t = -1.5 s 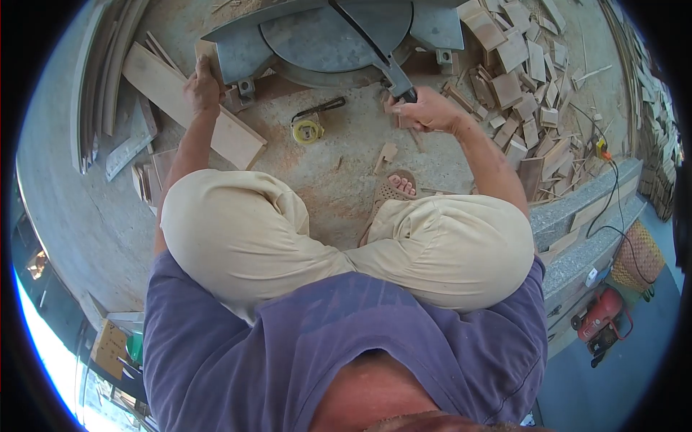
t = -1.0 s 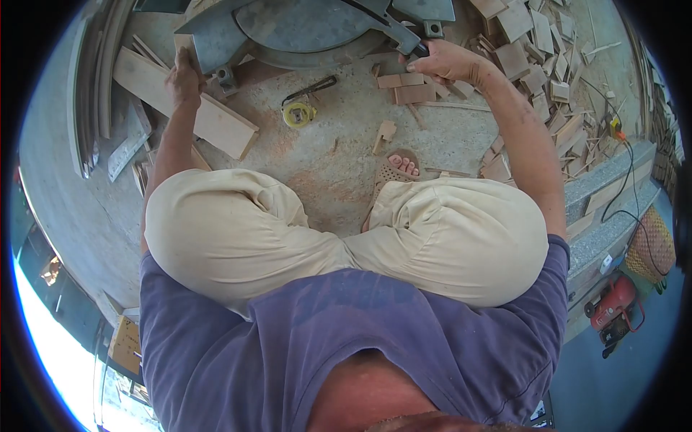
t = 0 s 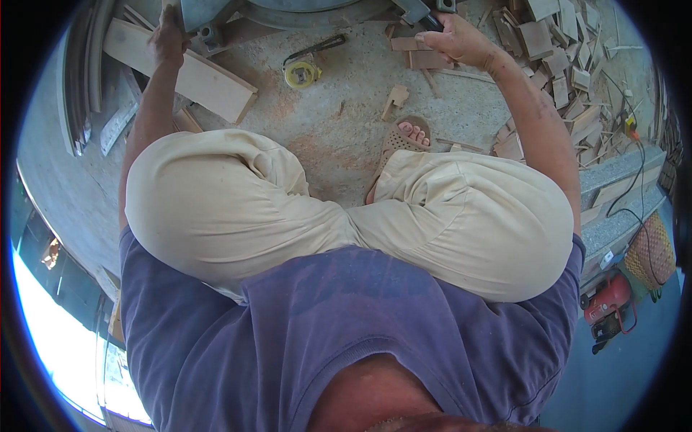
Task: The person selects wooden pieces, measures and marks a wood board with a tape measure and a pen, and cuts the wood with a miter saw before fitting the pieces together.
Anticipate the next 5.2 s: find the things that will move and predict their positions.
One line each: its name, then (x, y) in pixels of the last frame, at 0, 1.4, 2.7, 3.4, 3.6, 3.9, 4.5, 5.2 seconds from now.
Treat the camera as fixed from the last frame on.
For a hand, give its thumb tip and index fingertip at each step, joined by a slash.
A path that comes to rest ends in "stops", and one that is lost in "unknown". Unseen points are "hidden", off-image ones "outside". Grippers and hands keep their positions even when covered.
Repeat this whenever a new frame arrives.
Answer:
long wooden board: (182, 71) (187, 83) (271, 4) stops
yellow tape measure: (302, 72) (302, 72) (302, 72) (224, 194) (221, 185) (208, 135) (229, 43) (203, 37)
blue pen: hidden hidden (185, 109) (185, 109) (189, 105) (283, 100) (502, 25) (495, 1)
miter saw with green handle: (314, 5) outside outside stops
left hand: (170, 6)/(181, 20) (169, 101)/(175, 72) (295, 102)/(286, 91) (221, 185)/(234, 189) (219, 184)/(228, 184) (219, 150)/(213, 135) (269, 19)/(248, 19) outside/(207, 10)
right hand: (419, 37)/(423, 37) (414, 37)/(436, 31) (461, 4)/(469, 9) (209, 96)/(202, 90) (213, 93)/(212, 88) (297, 107)/(296, 102) (456, 2)/outside outside

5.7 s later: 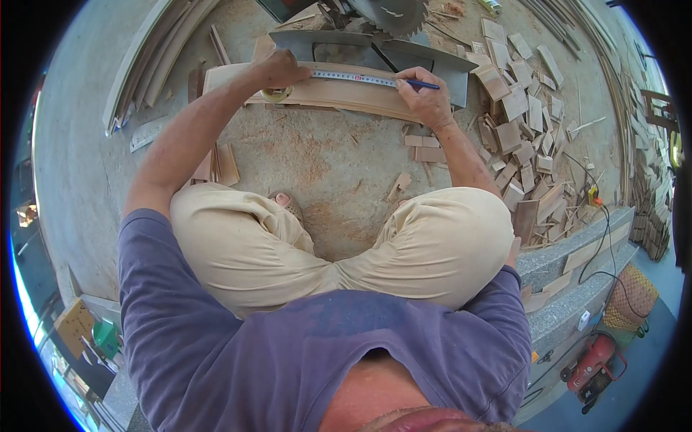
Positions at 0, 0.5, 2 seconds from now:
long wooden board: (328, 89) (328, 89) (342, 52)
yellow tape measure: (277, 93) (274, 97) (287, 149)
blue pen: (419, 83) (438, 77) (463, 92)
left hand: (307, 76)/(287, 76) (309, 81)/(287, 86) (281, 49)/(274, 37)
right hand: (400, 81)/(400, 77) (421, 73)/(418, 68) (440, 79)/(449, 72)

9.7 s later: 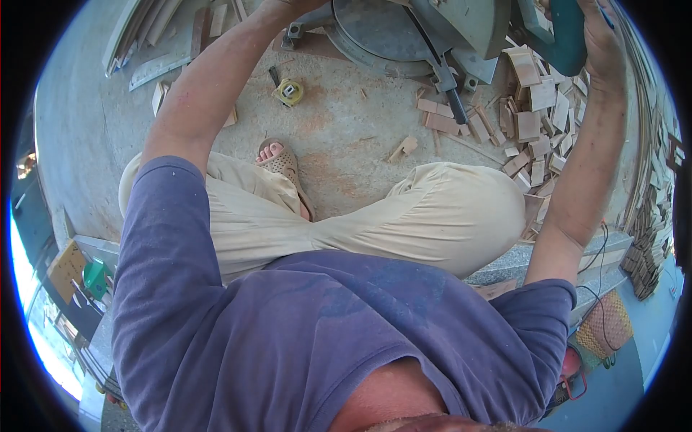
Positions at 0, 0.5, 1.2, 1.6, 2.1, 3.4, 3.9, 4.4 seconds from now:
long wooden board: hidden hidden outside outside hidden (258, 92) stops
short cut wooden piece: hidden hidden hidden hidden (456, 20) (379, 99) (312, 133) (312, 133)
blue pen: (608, 19) (597, 47) (593, 56) (594, 52) hidden (436, 107) (360, 134) (360, 134)
miter saw with green handle: (400, 22) (402, 28) (411, 13) (402, 15) hidden (397, 7) stops

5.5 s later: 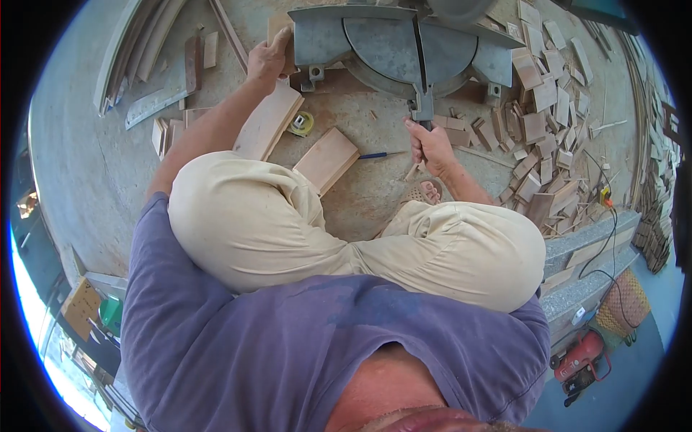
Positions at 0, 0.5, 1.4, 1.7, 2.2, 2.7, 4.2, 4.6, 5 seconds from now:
long wooden board: (267, 122) (267, 122) (267, 122) (267, 122) (267, 122) (267, 122) (400, 60) (418, 47) (420, 47)
left hand: (286, 27)/(286, 45) (283, 27)/(282, 45) (286, 27)/(280, 46) (284, 29)/(278, 46) (171, 89)/(171, 102) (243, 127)/(226, 119) (308, 75)/(296, 65) (325, 66)/(314, 57) (322, 179)/(313, 171)
right hand: (406, 121)/(407, 126) (388, 119)/(390, 123) (388, 124)/(388, 125) (388, 123)/(392, 138) (387, 119)/(394, 136) (420, 147)/(420, 147) (475, 128)/(483, 136) (504, 79)/(507, 86) (508, 104)/(518, 121)

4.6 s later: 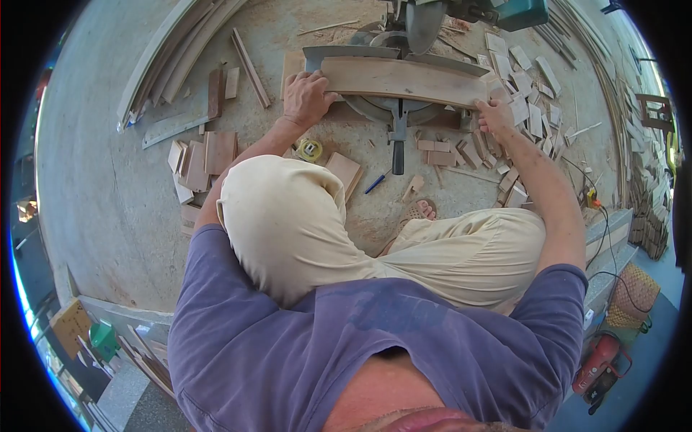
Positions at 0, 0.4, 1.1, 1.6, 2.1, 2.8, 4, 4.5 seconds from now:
short cut wooden piece: (343, 175) (343, 175) (372, 174) (335, 141) (355, 89) (353, 73) (344, 74) (347, 75)
left hand: (333, 96)/(324, 88) (328, 199)/(319, 192) (324, 183)/(317, 175) (308, 150)/(307, 146) (350, 102)/(363, 107) (327, 109)/(315, 107) (330, 93)/(318, 78) (276, 131)/(262, 127)
right hand: (476, 99)/(480, 106) (482, 120)/(494, 134) (480, 140)/(486, 138) (470, 140)/(480, 142) (427, 134)/(433, 130) (380, 100)/(377, 74) (369, 97)/(367, 74) (368, 96)/(368, 74)

